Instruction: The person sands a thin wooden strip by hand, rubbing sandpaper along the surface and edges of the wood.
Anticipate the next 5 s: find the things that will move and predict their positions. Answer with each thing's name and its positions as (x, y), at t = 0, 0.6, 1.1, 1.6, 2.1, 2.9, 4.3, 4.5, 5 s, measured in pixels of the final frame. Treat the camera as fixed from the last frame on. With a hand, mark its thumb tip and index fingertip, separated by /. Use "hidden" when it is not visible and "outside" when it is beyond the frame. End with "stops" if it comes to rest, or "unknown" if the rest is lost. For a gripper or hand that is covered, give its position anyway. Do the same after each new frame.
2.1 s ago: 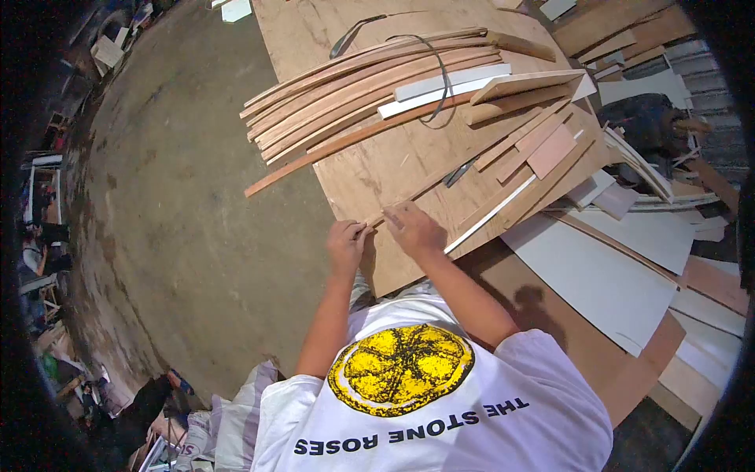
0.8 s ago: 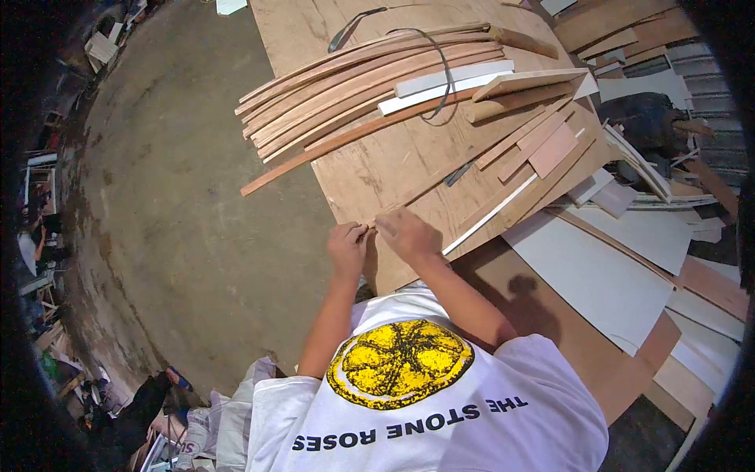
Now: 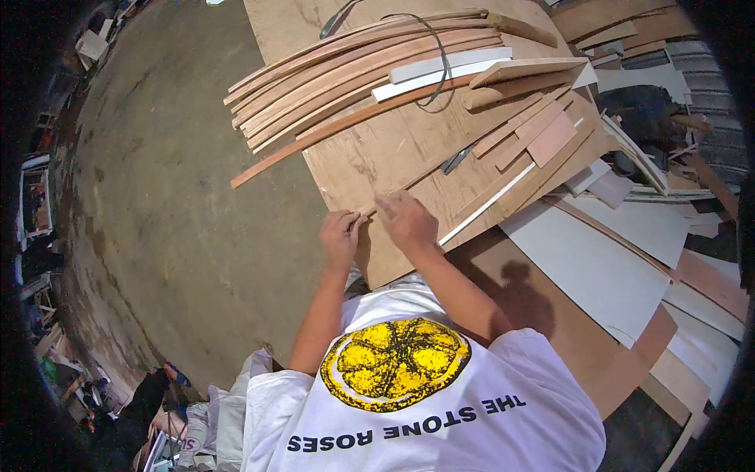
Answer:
small folded sandpaper: (383, 206) (394, 192) (402, 191) (403, 191) (404, 191) (405, 192) (407, 185) stops
left hand: (363, 220)/(356, 216) (360, 215)/(352, 209) (360, 211)/(355, 205) (365, 201)/(362, 199) (367, 195)/(364, 197) (370, 207)/(363, 196) (376, 211)/(371, 204) stops
right hand: (386, 201)/(395, 195) (394, 190)/(400, 187) (396, 193)/(404, 181) (395, 192)/(400, 181) (396, 193)/(402, 183) (398, 195)/(410, 184) (402, 189)/(409, 184) stops

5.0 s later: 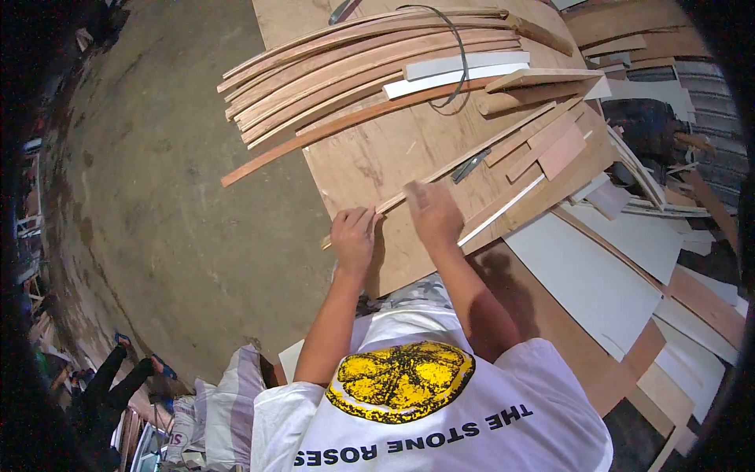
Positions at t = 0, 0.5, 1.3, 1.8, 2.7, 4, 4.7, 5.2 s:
thin light wooden strip: (449, 168) (450, 171) (451, 169) (446, 174) (464, 155) (433, 170) stops
small folded sandpaper: (415, 194) (414, 197) (421, 189) (455, 172) (457, 169) (446, 170) (431, 181) (419, 190)
left hand: (377, 218)/(373, 209) (379, 222)/(376, 214) (380, 223)/(378, 216) (382, 223)/(379, 215) (415, 193)/(413, 181) (385, 206)/(374, 200) stops
right hand: (413, 192)/(419, 190) (413, 195)/(419, 191) (415, 189)/(422, 186) (445, 174)/(449, 168) (452, 171)/(456, 163) (442, 169)/(441, 164) (427, 178)/(429, 173) (421, 183)/(424, 182)

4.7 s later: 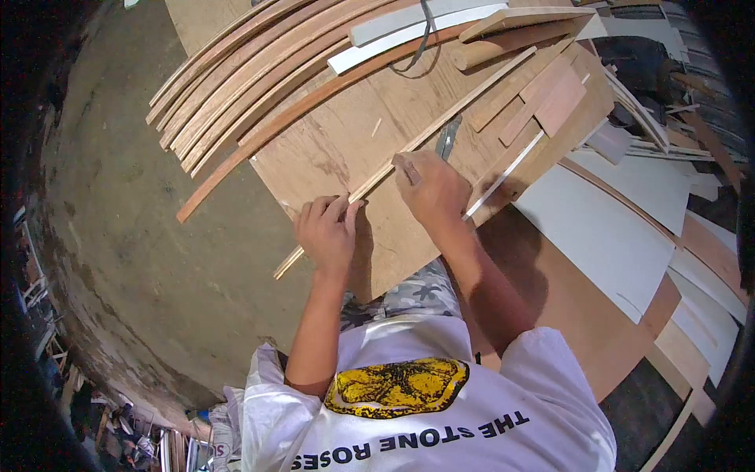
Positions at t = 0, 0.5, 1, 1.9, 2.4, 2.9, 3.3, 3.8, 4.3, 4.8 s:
thin light wooden strip: (405, 151) (401, 154) (402, 155) (408, 151) (413, 146) (437, 130) (441, 122) (435, 126) stops
small folded sandpaper: (406, 168) (394, 178) (418, 149) (432, 138) (438, 134) (453, 125) (457, 117) (458, 120) (472, 103) (461, 116)
left hand: (358, 204)/(344, 199) (359, 205)/(345, 198) (358, 206)/(344, 200) (358, 206)/(344, 198) (357, 209)/(345, 202) (385, 191)/(374, 184) (385, 176)/(374, 173) stops
right hand: (399, 165)/(402, 157) (394, 171)/(399, 168) (415, 145)/(422, 149) (422, 140)/(427, 138) (435, 132)/(437, 135) (451, 121)/(449, 121) (459, 110)/(461, 112) (454, 119)/(453, 118) (462, 106)/(461, 102) (453, 116)/(456, 114)

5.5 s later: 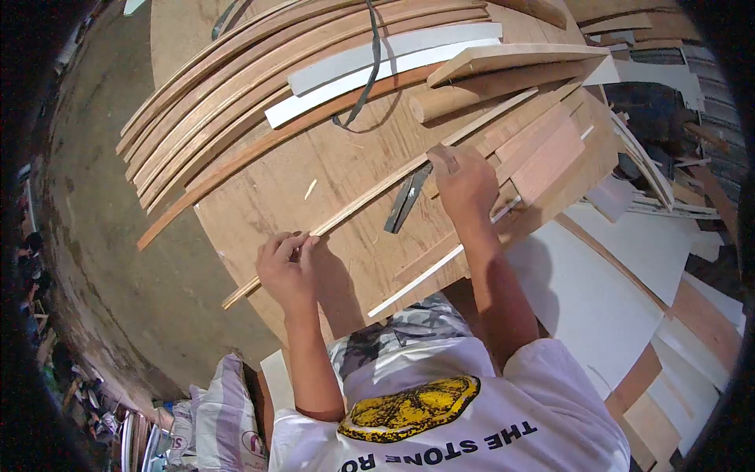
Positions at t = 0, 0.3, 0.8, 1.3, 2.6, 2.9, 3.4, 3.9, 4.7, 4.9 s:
thin light wooden strip: (377, 190) (382, 187) (375, 186) (370, 190) (352, 201) (353, 200) (347, 206) (347, 205) (342, 209) (347, 205)
small folded sandpaper: (442, 158) (407, 183) (425, 164) (392, 185) (402, 179) (382, 195) (368, 200) (392, 184) (352, 211) (416, 161)
left hand: (315, 240)/(302, 237) (313, 239)/(302, 236) (307, 240)/(303, 227) (308, 238)/(303, 225) (332, 221)/(330, 211) stops
right hand: (430, 159)/(432, 154) (402, 181)/(406, 174) (413, 163)/(420, 156) (384, 188)/(387, 181) (397, 177)/(402, 171) (384, 188)/(387, 180) (366, 198)/(367, 194) (391, 184)/(390, 176) (350, 211)/(348, 203) (405, 166)/(406, 161)

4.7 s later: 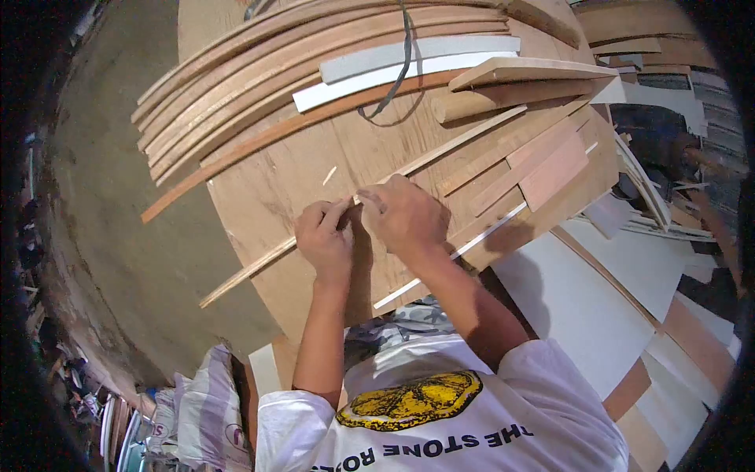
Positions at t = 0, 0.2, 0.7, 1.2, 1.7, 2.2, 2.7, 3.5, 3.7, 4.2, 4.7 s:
thin light wooden strip: (360, 197) (365, 194) (361, 199) (348, 221) (347, 209) (344, 216) (351, 215) (343, 217) (338, 224) (337, 218) (335, 215)
small folded sandpaper: (370, 199) (434, 158) (421, 160) (387, 184) (402, 188) (387, 187) (411, 190) (371, 193) (334, 219) (325, 221) (351, 197)
left hand: (347, 210)/(347, 203) (348, 209)/(343, 202) (305, 244)/(294, 234) (307, 247)/(299, 237) (302, 244)/(294, 234) (307, 250)/(301, 240) (308, 254)/(306, 241) (306, 251)/(301, 240) (303, 248)/(298, 238) (301, 245)/(297, 234) (301, 241)/(296, 232)
right hand: (369, 199)/(367, 191) (424, 162)/(424, 157) (415, 164)/(428, 164) (376, 189)/(391, 188) (394, 186)/(403, 181) (384, 190)/(395, 191) (404, 190)/(405, 180) (364, 193)/(371, 183) (340, 212)/(343, 202) (322, 220)/(322, 210) (348, 195)/(353, 189)

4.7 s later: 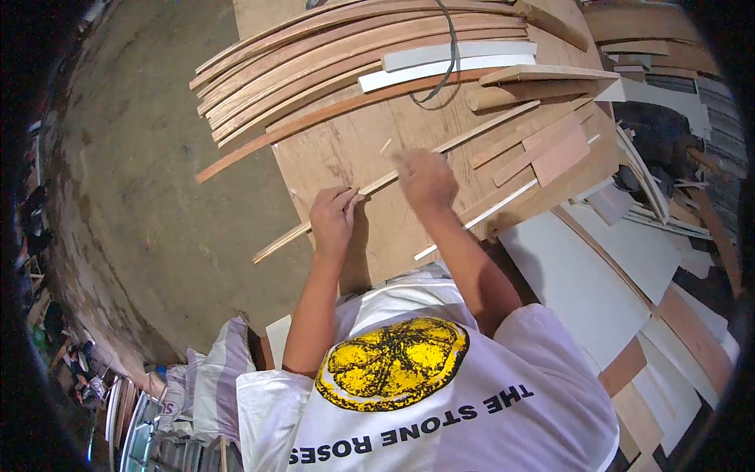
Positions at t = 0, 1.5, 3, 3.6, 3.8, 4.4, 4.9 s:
thin light wooden strip: (389, 178) (443, 157) (430, 164) stops
small folded sandpaper: (402, 164) (441, 174) (425, 180) (393, 200) (431, 175) (388, 202) (403, 191)
left hand: (359, 199)/(354, 191) (393, 191)/(385, 176) (360, 208)/(359, 198) stops
right hand: (400, 162)/(403, 158) (431, 177)/(443, 166) (414, 173)/(415, 170) (393, 201)/(393, 190) (418, 180)/(424, 175) (400, 201)/(394, 183) (404, 189)/(400, 180)

